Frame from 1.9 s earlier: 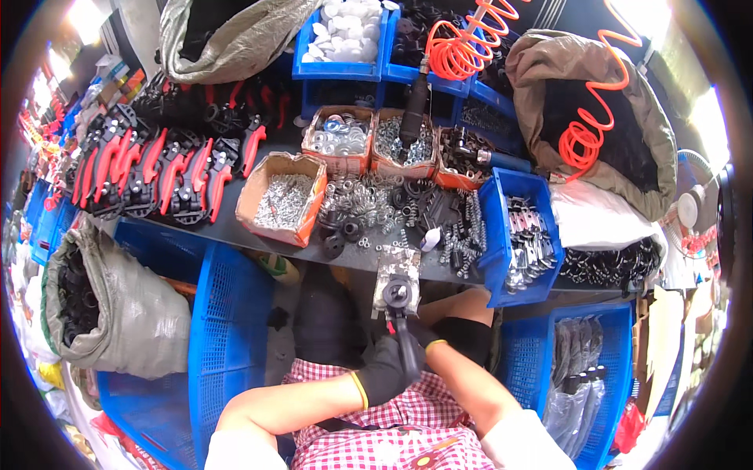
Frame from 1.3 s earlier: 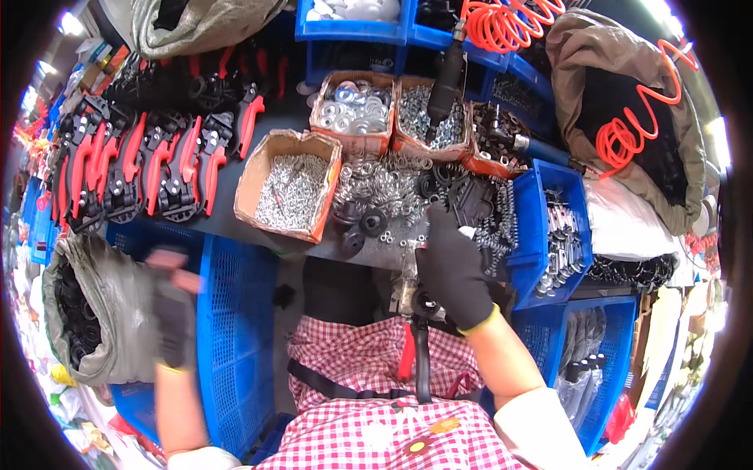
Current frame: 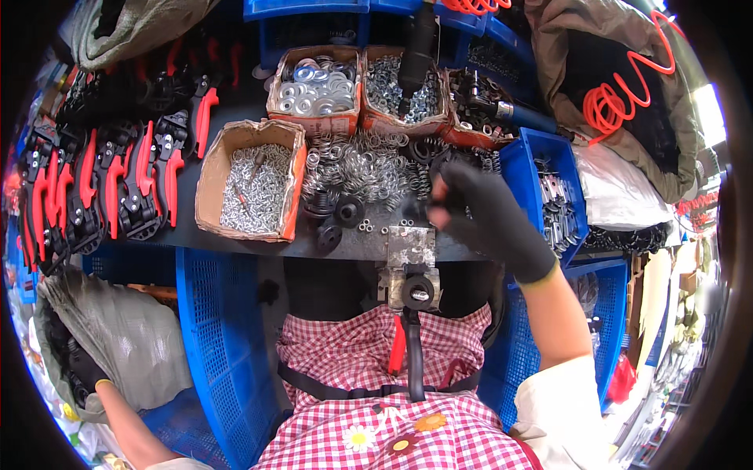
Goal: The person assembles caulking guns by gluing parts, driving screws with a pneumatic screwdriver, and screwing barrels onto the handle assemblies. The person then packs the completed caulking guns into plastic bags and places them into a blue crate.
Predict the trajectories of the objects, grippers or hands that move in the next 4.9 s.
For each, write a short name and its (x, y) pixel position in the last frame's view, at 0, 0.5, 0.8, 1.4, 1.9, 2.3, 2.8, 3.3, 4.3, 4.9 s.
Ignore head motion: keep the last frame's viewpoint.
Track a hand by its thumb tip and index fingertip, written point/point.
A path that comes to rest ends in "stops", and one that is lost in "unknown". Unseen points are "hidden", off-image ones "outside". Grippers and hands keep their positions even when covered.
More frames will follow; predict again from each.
black ribbed barrel collar: hidden (367, 298) (433, 291) (438, 293) (438, 293) (438, 293) (438, 293) (438, 293) (438, 293) (431, 291)
black threaded plug: (328, 236) (328, 236) (328, 236) (382, 250) (425, 246) (426, 248) (424, 251) (424, 262) (407, 292) (425, 297)
small white glue bottle: (448, 214) (448, 214) (460, 220) (462, 242) (478, 250) (493, 268) (500, 273) (502, 275) (428, 203) (422, 205)
left hand: (76, 339)/(76, 334) (366, 344)/(339, 288) (432, 316)/(423, 264) (368, 263)/(373, 245) (427, 267)/(416, 216) (422, 265)/(428, 252) (434, 270)/(408, 239) (386, 248)/(450, 263) (410, 312)/(390, 269) (427, 316)/(431, 284)
right hand: (442, 219)/(440, 202) (445, 239)/(467, 211) (447, 228)/(466, 218) (464, 251)/(448, 222) (474, 255)/(480, 240) (473, 269)/(491, 254) (472, 273)/(501, 259) (479, 271)/(506, 261) (423, 219)/(433, 196) (506, 123)/(502, 105)

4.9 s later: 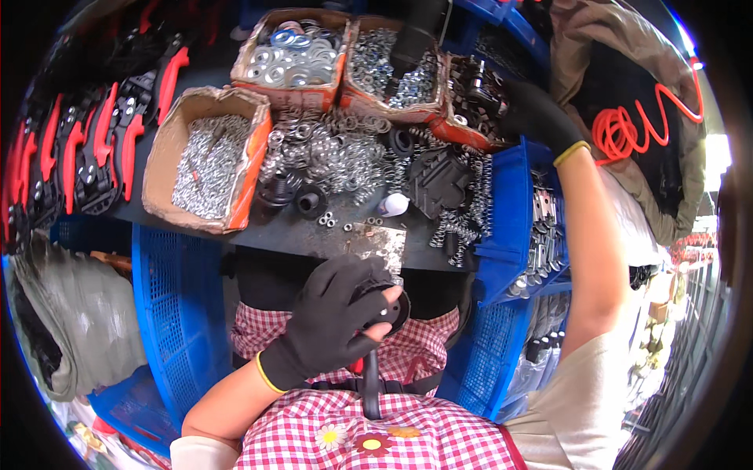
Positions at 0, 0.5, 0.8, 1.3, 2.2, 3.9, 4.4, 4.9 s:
black caulking gun assembly with red trigger: (371, 362) (371, 362) (359, 374) (353, 370) (356, 358) (369, 363) (369, 346) (378, 349)
black ribbed barrel collar: (389, 308) (380, 305) (382, 297) (379, 297) (384, 300) (376, 305) (373, 310) (382, 306)
blue pneumatic ratchet wrench: (518, 108) (493, 356) (454, 346) (457, 330) (453, 353) (517, 110) stops
left hand: (383, 329)/(391, 295) (394, 336)/(386, 289) (398, 333)/(385, 284) (407, 333)/(367, 264) (407, 335)/(373, 264) (390, 318)/(364, 279) (360, 327)/(409, 284) outside
right hand: (501, 121)/(500, 101) (462, 391)/(488, 345) (424, 372)/(443, 341) (437, 354)/(442, 323) (445, 362)/(436, 340) (362, 286)/(359, 276) (428, 290)/(421, 276) (372, 98)/(371, 97)

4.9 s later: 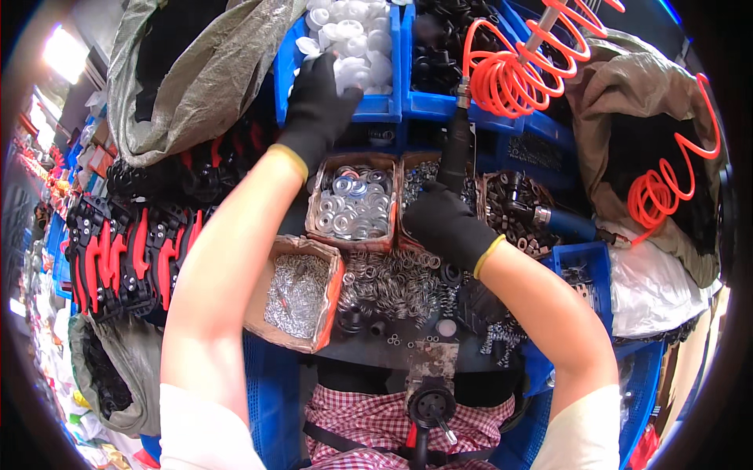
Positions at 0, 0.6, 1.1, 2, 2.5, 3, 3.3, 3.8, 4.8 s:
black caulking gun assembly with red trigger: (422, 435) (422, 435) (422, 435) (429, 441) (431, 445) (426, 439) (427, 457) (427, 457) (421, 436)
white plastic plunger disc: hidden hidden hidden (412, 386) (417, 384) (414, 384) (384, 439) (408, 430) (444, 427)
large metal washer: hidden hidden hidden (437, 372) (445, 367) (446, 373) (431, 433) (441, 432) hidden
left hand: (362, 94)/(341, 64) (335, 83)/(316, 66) (339, 181)/(346, 168) (432, 372)/(435, 367) (437, 375)/(435, 362) (431, 375)/(435, 359) (423, 440)/(428, 418) (449, 452)/(437, 408) (449, 441)/(426, 388)
right hand: (428, 228)/(427, 227) (460, 454)/(462, 443) (441, 446)/(462, 411) outside/(439, 442) (440, 465)/(439, 435) (457, 446)/(456, 428) (429, 438)/(440, 419) (435, 216)/(435, 210) (449, 458)/(451, 431)

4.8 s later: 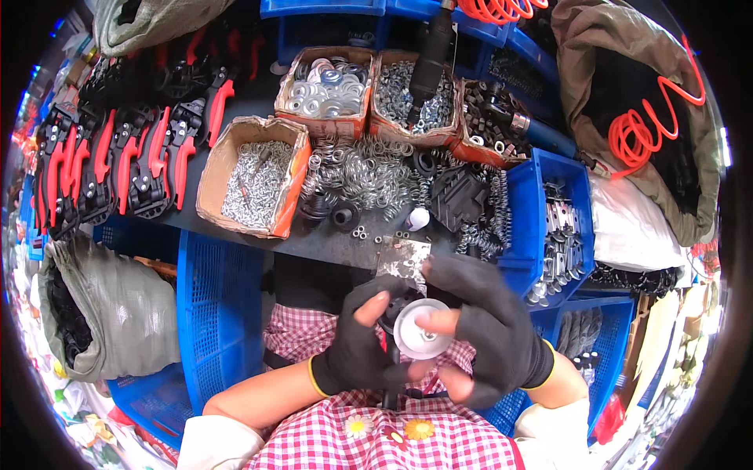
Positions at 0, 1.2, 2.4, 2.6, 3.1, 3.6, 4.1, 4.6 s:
black caulking gun assembly with red trigger: (394, 347) (409, 347) (137, 336) (91, 195) (102, 145) (382, 189) (493, 186) (471, 194)
black ribbed barrel collar: (400, 308) (412, 317) (73, 302) (59, 163) (76, 113) (384, 95) (512, 133) (468, 121)
left hand: (426, 357)/(399, 283) (385, 290)/(384, 284) (193, 312)/(157, 266) (169, 203)/(153, 191) (188, 181)/(161, 152) (373, 222)/(338, 123) outside/(146, 3) unknown
right hand: (435, 365)/(437, 322) (409, 329)/(419, 301) (343, 434)/(339, 442) (376, 388)/(376, 404) (395, 366)/(387, 386) (346, 323)/(353, 122) (437, 243)/(466, 141) (438, 206)/(453, 130)

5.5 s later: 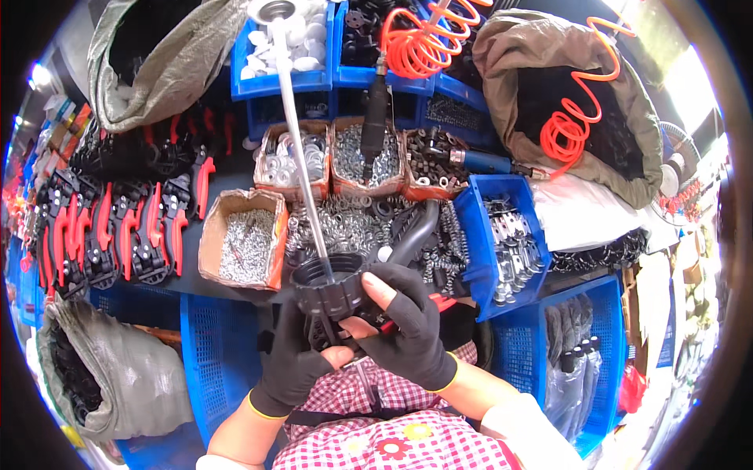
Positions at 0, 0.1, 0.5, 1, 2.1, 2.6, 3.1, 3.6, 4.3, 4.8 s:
black caulking gun assembly with red trigger: (351, 323) (350, 328) (359, 330) (363, 328) (368, 320) (370, 321) (360, 325) (365, 325) (354, 319) (354, 319)
black ribbed barrel collar: (331, 283) (337, 287) (339, 298) (342, 305) (349, 299) (349, 298) (345, 296) (350, 295) (344, 293) (344, 293)
black pneumatic screwdriver: (374, 120) (374, 120) (374, 120) (374, 120) (374, 120) (374, 120) (374, 120) (382, 117) (440, 124) (447, 324)
white plastic plunger disc: (275, 8) (278, 26) (249, 75) (269, 157) (289, 154) (289, 155) (275, 167) stops
black plastic side cover: (318, 329) (325, 335) (336, 336) (341, 337) hidden hidden (349, 334) hidden hidden hidden
black plastic side cover: hidden hidden hidden hidden hidden (537, 126) (396, 317) (375, 335) (359, 329) (359, 329)
left hand: (352, 347)/(346, 305) (363, 363)/(368, 328) (358, 342)/(357, 315) (361, 348)/(360, 321) (370, 355)/(353, 333) (369, 357)/(354, 333) (376, 370)/(328, 314) (377, 323)/(357, 292) (264, 261)/(259, 247) (255, 242)/(249, 235)
right hand: (346, 320)/(360, 276) (353, 322)/(372, 281) (388, 338)/(374, 297) (440, 237)/(436, 235) (517, 113)/(520, 104) (542, 111)/(544, 104) (420, 312)/(401, 299) (373, 131)/(394, 95) (423, 125)/(419, 93) (434, 356)/(478, 277)

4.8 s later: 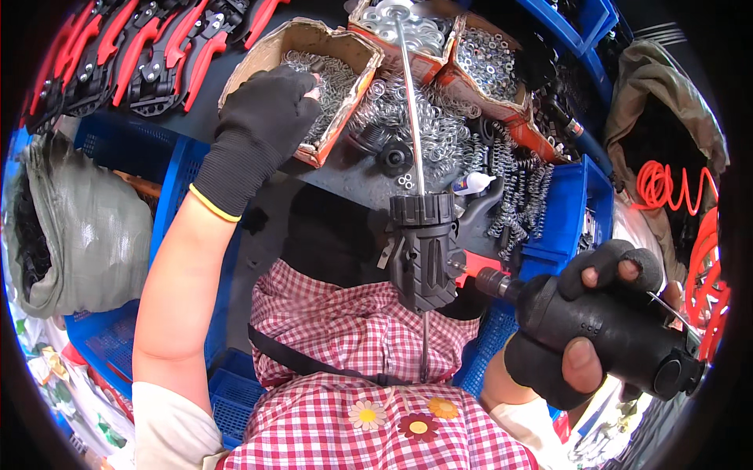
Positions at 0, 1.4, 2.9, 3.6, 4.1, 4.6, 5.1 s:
black pneumatic screwdriver: (600, 329) (585, 361) (586, 311) (602, 328) (610, 296) (582, 264) (591, 356)
small silver screw: hidden (411, 260) (434, 255) hidden hidden hidden hidden
small silver screw: hidden hidden hidden (445, 238) (472, 234) hidden hidden
left hand: (314, 93)/(306, 84) (361, 250)/(402, 229) (321, 123)/(314, 120) (418, 232)/(426, 232) (393, 134)/(400, 94) (316, 108)/(302, 109) (414, 248)/(426, 239)
right hand: (562, 362)/(659, 291) (583, 391)/(666, 296) (563, 357)/(664, 256) (614, 368)/(674, 272) (628, 299)/(658, 223) (532, 264)/(628, 204) (596, 400)/(676, 308)

